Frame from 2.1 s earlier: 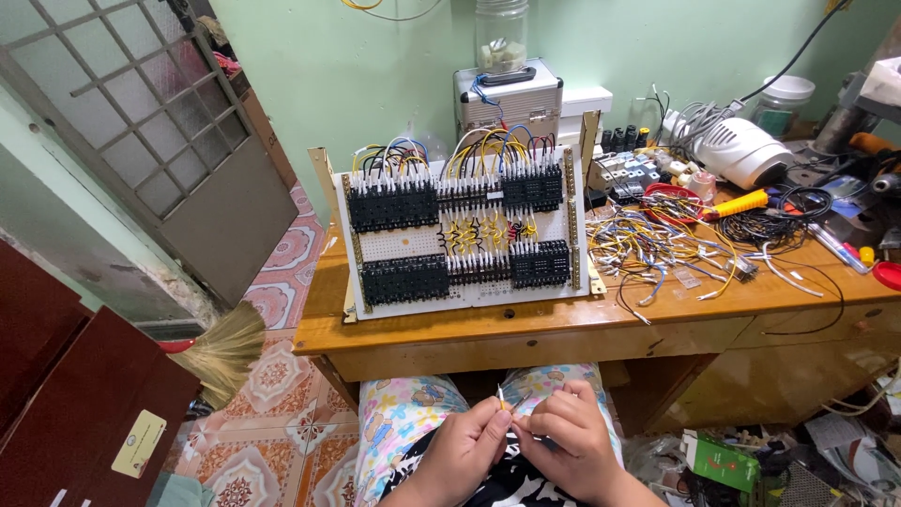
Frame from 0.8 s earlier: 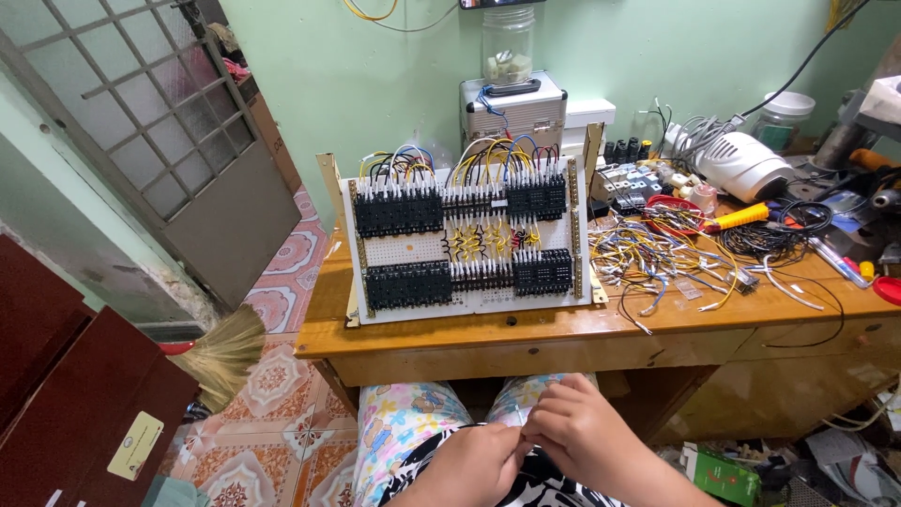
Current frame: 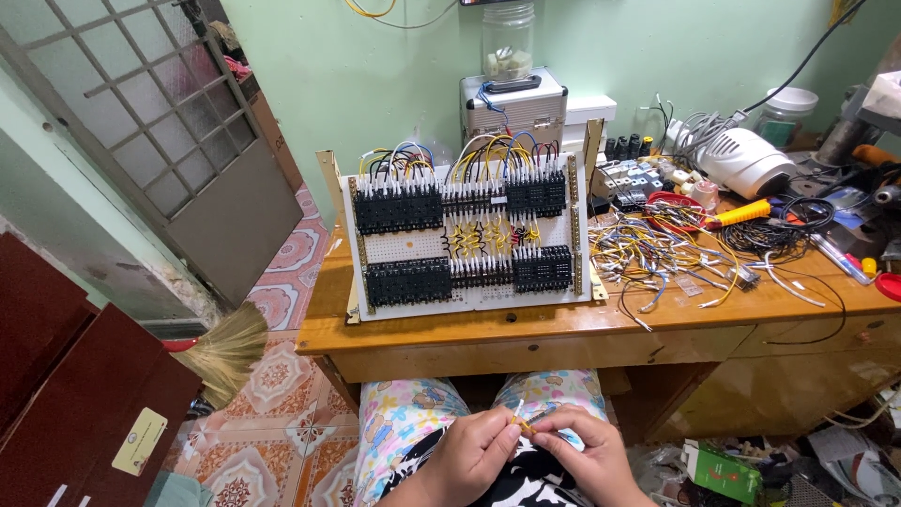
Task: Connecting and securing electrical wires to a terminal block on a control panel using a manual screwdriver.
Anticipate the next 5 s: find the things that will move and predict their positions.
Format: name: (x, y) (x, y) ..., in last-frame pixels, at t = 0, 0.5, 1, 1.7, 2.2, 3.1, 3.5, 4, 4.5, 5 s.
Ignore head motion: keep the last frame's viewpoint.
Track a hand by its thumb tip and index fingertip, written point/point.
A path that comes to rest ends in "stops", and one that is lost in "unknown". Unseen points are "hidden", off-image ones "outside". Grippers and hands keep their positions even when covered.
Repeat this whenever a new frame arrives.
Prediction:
orange and blue screwdriver: hidden hidden (522, 419) (522, 435) (527, 444) (529, 443) (530, 442) (533, 445) (518, 451) (515, 453)
short yellow wire with white ends: (524, 425) (532, 436) (520, 419) (531, 435) (536, 441) (541, 440) (543, 439) (545, 440) (539, 433) (533, 433)
left hand: (516, 427)/(505, 451) (527, 459)/(509, 463) (521, 426)/(502, 447) (525, 437)/(526, 454) (535, 447)/(528, 459) (543, 451)/(528, 466) (539, 439)/(524, 461) (543, 432)/(539, 455) (531, 421)/(533, 442) (528, 421)/(521, 432)
right hand: (536, 437)/(536, 433) (534, 428)/(536, 422) (537, 448)/(535, 442) (542, 448)/(543, 431) (545, 452)/(544, 441) (560, 445)/(559, 440) (550, 466)/(550, 454) (554, 463)/(555, 454) (558, 441)/(576, 409) (543, 445)/(541, 430)

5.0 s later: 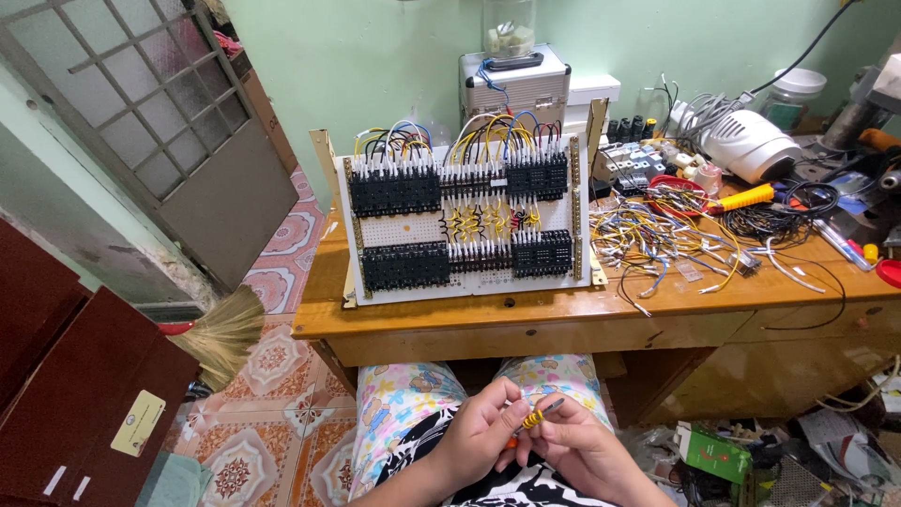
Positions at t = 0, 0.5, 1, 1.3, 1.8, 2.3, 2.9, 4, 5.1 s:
orange and blue screwdriver: (514, 438) (509, 426) (492, 418) (479, 397) (486, 401) (495, 416) (487, 404) (494, 208) hidden
short yellow wire with white ends: (532, 418) (525, 405) (557, 366) (549, 381) (523, 413) (527, 437) (522, 421) (537, 214) hidden
left hand: (528, 406)/(521, 417) (514, 393)/(514, 406) (523, 408)/(522, 407) (517, 394)/(516, 364) (524, 391)/(522, 402) (533, 409)/(535, 416) (520, 396)/(526, 403) (489, 222)/(486, 200) (561, 180)/(576, 181)
right hand: (542, 429)/(541, 415) (557, 416)/(536, 384) (554, 377)/(551, 361) (552, 395)/(542, 369) (530, 412)/(525, 425) (523, 435)/(520, 456) (518, 417)/(517, 411) (535, 211)/(535, 214) (540, 220)/(540, 228)

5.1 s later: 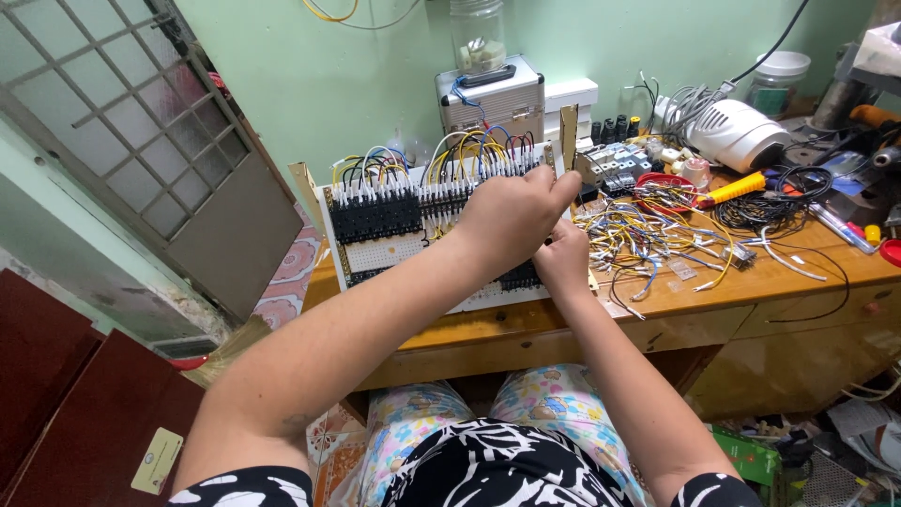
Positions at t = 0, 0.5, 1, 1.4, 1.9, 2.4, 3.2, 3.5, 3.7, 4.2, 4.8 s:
left hand: (539, 192)/(554, 192) (540, 224)/(562, 176) (547, 209)/(543, 185) (541, 192)/(541, 171) (552, 203)/(538, 165) (553, 198)/(544, 154) (551, 221)/(560, 154) (549, 225)/(580, 212) (566, 232)/(546, 223) (545, 223)/(591, 162) (549, 214)/(561, 178)

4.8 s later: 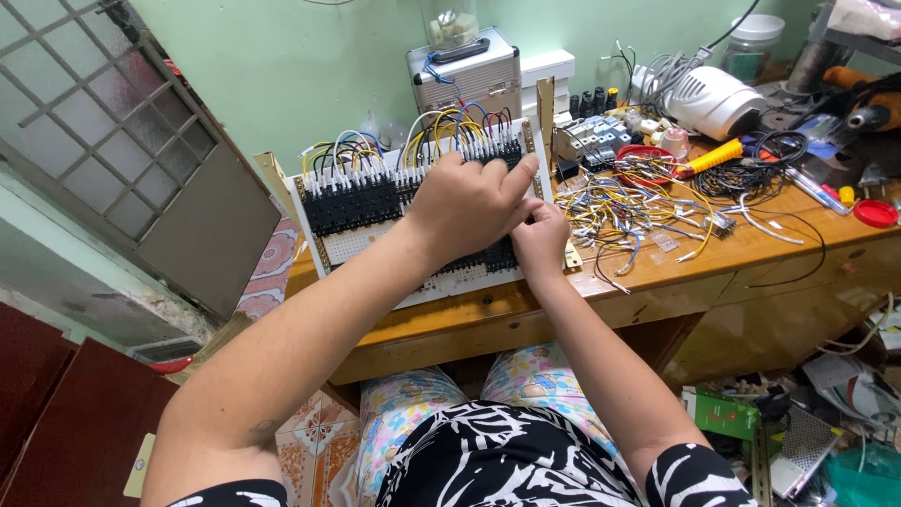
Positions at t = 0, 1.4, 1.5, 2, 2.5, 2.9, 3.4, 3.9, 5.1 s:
left hand: (526, 196)/(537, 158) (521, 172)/(526, 141) (518, 167)/(525, 139) (515, 180)/(529, 128) (523, 181)/(549, 138) (529, 177)/(562, 143) (529, 174)/(558, 144) (522, 171)/(548, 138) (529, 168)/(549, 149)
right hand: (508, 208)/(509, 222) (499, 208)/(502, 212) (501, 207)/(503, 213) (502, 203)/(501, 210) (507, 199)/(507, 196) stops

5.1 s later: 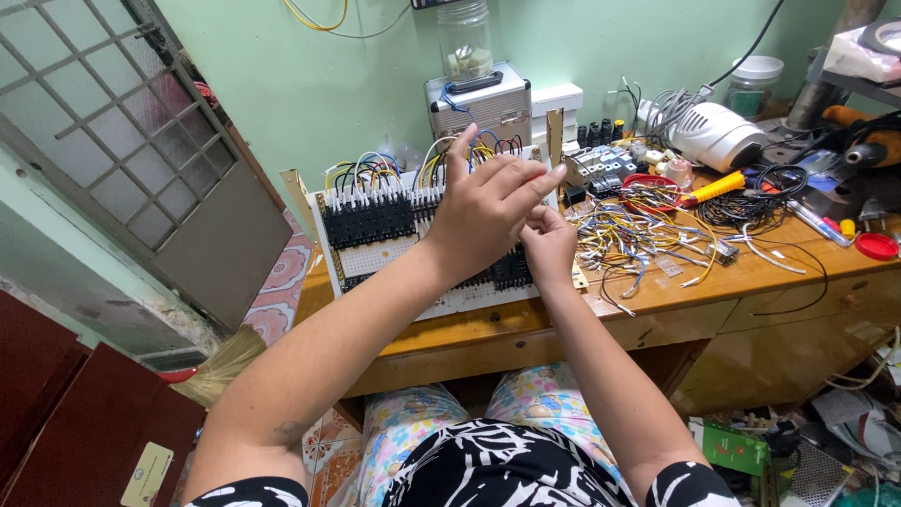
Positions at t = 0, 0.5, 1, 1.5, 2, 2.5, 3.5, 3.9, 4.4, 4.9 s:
orange and blue screwdriver: hidden (527, 188) (527, 196) (525, 193) (524, 190) (523, 186) (524, 181) (524, 188) (450, 291) (468, 391)
left hand: (544, 190)/(563, 172) (540, 195)/(562, 179) (549, 220)/(555, 195) (532, 216)/(559, 180) (529, 200)/(559, 170) (535, 196)/(565, 168) (539, 201)/(551, 177) (537, 201)/(551, 178) (438, 303)/(430, 284) (455, 401)/(453, 381)
right hand: (513, 218)/(514, 216) (512, 218)/(515, 216) (512, 219)/(514, 215) (519, 223)/(519, 221) (517, 219)/(519, 214) (513, 218)/(518, 212) (522, 223)/(516, 231) (528, 228)/(518, 238) (524, 265)/(529, 243) (524, 255)/(515, 239)

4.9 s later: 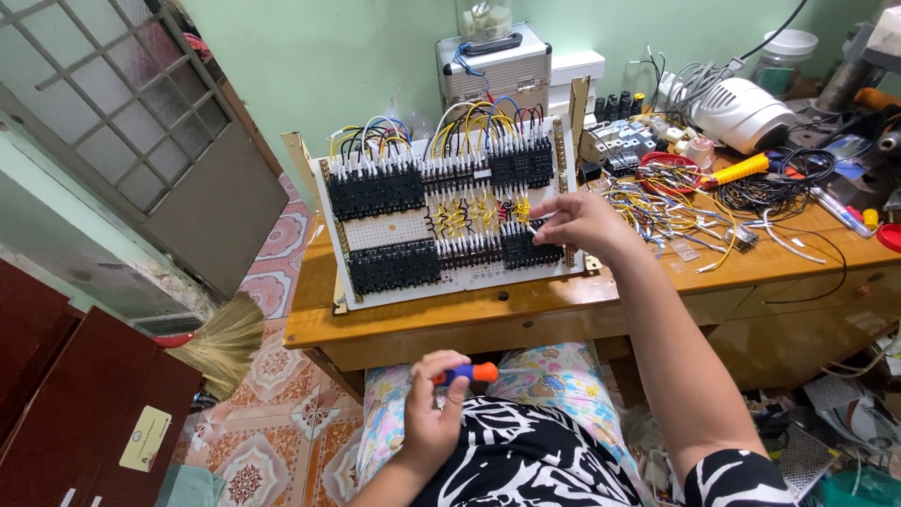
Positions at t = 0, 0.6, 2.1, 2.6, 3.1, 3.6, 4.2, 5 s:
orange and blue screwdriver: (477, 373) (487, 386) (490, 386) (491, 388) (490, 389) (490, 391) (513, 253) (543, 260)
left hand: (464, 383)/(462, 363) (476, 391)/(476, 375) (482, 391)/(481, 375) (485, 395)/(480, 370) (483, 393)/(478, 371) (485, 396)/(475, 366) (520, 279)/(509, 270) (550, 300)/(581, 279)
right hand: (540, 235)/(531, 218) (541, 223)/(541, 211) (523, 221)/(534, 212) (521, 219)/(534, 213) (521, 221)/(527, 214) (520, 221)/(527, 215) (529, 222)/(528, 211) (527, 226)/(529, 217)

